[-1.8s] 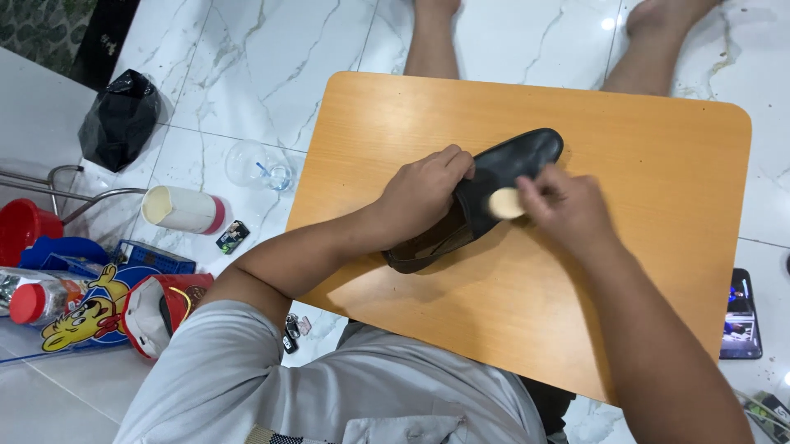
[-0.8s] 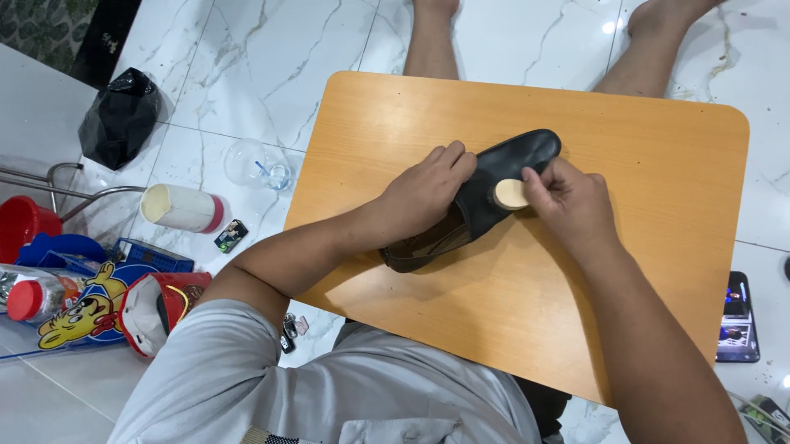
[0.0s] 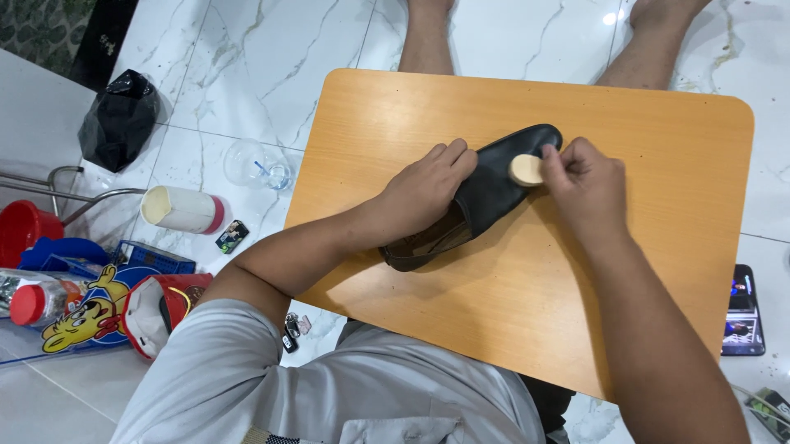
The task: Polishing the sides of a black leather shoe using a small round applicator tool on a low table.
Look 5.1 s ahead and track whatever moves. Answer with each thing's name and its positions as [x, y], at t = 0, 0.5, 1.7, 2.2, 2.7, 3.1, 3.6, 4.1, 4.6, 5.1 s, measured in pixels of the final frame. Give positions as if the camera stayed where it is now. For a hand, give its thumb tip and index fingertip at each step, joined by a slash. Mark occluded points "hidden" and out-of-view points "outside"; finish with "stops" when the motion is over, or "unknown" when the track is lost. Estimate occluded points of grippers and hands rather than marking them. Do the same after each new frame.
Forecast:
round wooden applicator brush: [527, 170] [507, 196] [503, 202] [504, 199] [526, 180] [531, 173] [525, 182] [533, 175] [520, 184] [515, 193]
left hand: [449, 173]/[465, 174] [453, 172]/[468, 174] [442, 180]/[464, 176] [439, 186]/[465, 172] stops
right hand: [543, 151]/[553, 177] [517, 180]/[532, 198] [514, 189]/[523, 209] [508, 184]/[526, 207] [536, 160]/[549, 183] [546, 151]/[556, 180] [539, 160]/[550, 186] [547, 151]/[560, 178] [537, 161]/[546, 187] [528, 172]/[541, 193]

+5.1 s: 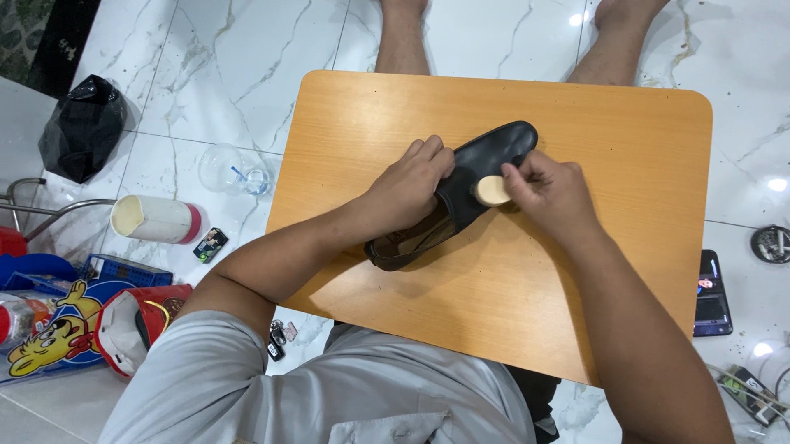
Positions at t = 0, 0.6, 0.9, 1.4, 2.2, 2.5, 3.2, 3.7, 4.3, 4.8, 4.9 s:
round wooden applicator brush: [494, 190] [493, 184] [497, 189] [485, 198] [504, 188] [495, 191] [543, 133] [520, 155] [487, 209] [482, 221] [517, 203]
right hand: [505, 170]/[518, 190] [512, 165]/[517, 190] [516, 169]/[520, 195] [495, 185]/[515, 199] [515, 172]/[532, 189] [507, 174]/[526, 192] [577, 120]/[574, 154] [542, 136]/[556, 163] [501, 189]/[522, 199] [492, 202]/[513, 211] [529, 182]/[549, 194]

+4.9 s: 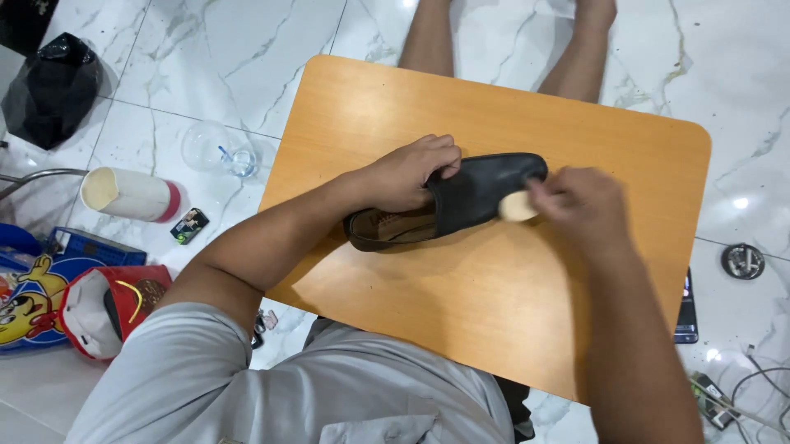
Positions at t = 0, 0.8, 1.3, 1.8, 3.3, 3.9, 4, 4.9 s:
round wooden applicator brush: [518, 206] [500, 213] [516, 200] [530, 182] [519, 189] stops
left hand: [434, 194]/[440, 178] [442, 178]/[461, 173] [442, 183]/[438, 173] [424, 177]/[446, 172] stops
right hand: [531, 186]/[551, 198] [513, 190]/[534, 201] [530, 178]/[550, 186] [550, 164]/[564, 176] [540, 168]/[551, 185] stops

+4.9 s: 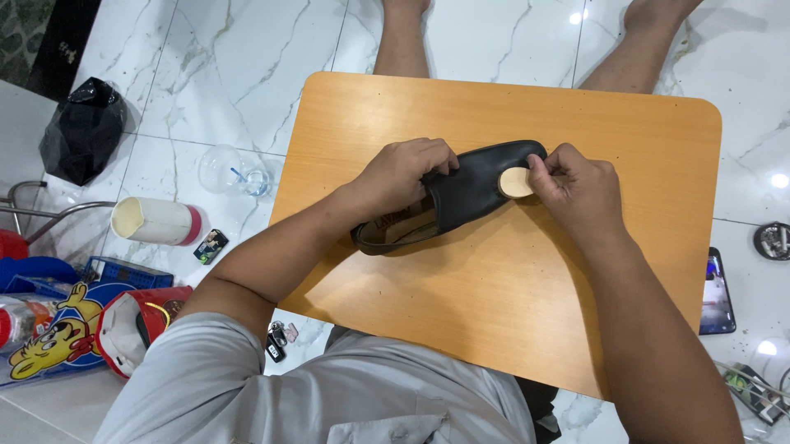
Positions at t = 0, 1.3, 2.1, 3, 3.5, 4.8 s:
round wooden applicator brush: [516, 183] [518, 181] [506, 186] [478, 217] [483, 205] [470, 212]
right hand: [535, 160]/[547, 179] [535, 160]/[546, 180] [519, 172]/[543, 184] [488, 201]/[512, 209] [491, 191]/[518, 201] [481, 193]/[504, 211]

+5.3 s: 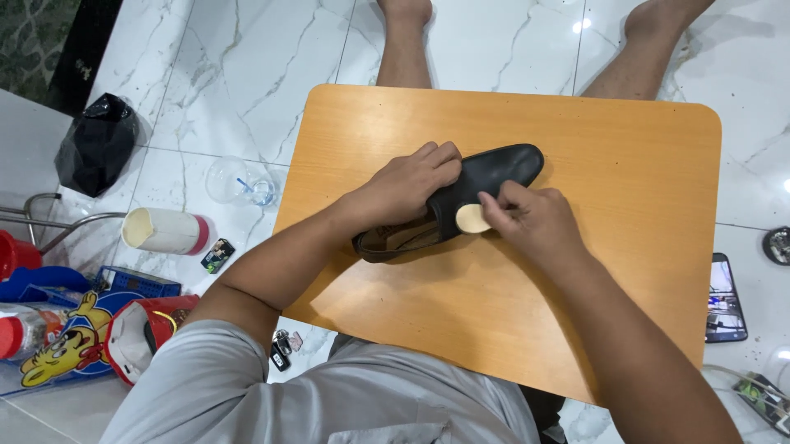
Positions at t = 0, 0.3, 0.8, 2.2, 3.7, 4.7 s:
round wooden applicator brush: [474, 218] [508, 187] [493, 206] [501, 200] [475, 213] [496, 198]
right hand: [482, 201]/[506, 221] [524, 170]/[538, 190] [496, 194]/[518, 210] [506, 182]/[528, 201] [484, 192]/[503, 214] [502, 184]/[521, 202]

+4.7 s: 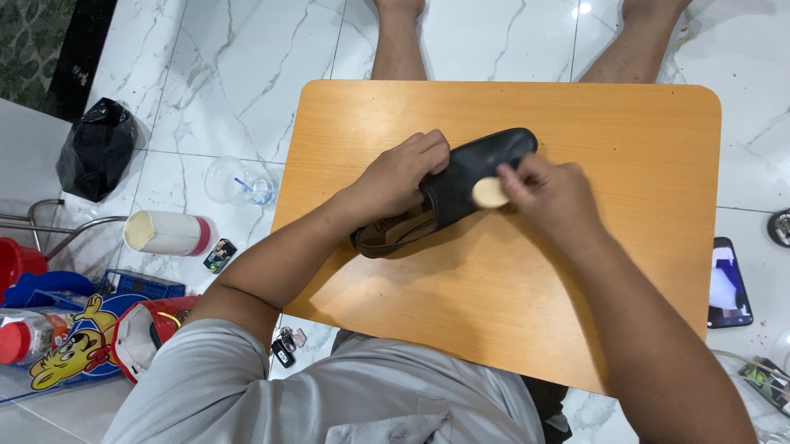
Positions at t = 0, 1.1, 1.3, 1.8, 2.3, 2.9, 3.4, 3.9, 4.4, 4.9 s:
round wooden applicator brush: [491, 192] [486, 197] [482, 200] [483, 200] [484, 200] [505, 173] [505, 175] [489, 192] stops
left hand: [403, 187]/[427, 172] [412, 183]/[432, 173] [410, 184]/[427, 175] [411, 187]/[431, 173] [410, 185]/[432, 172] [405, 184]/[426, 172] [414, 180]/[434, 168] [414, 180]/[434, 168] [415, 184]/[430, 173] [421, 180]/[428, 173]
right hand: [496, 178]/[516, 196] [496, 177]/[518, 197] [492, 179]/[514, 198] [493, 177]/[514, 198] [495, 178]/[516, 200] [518, 157]/[534, 177] [517, 157]/[535, 178] [500, 173]/[520, 189] [504, 170]/[520, 193] [505, 168]/[520, 193]

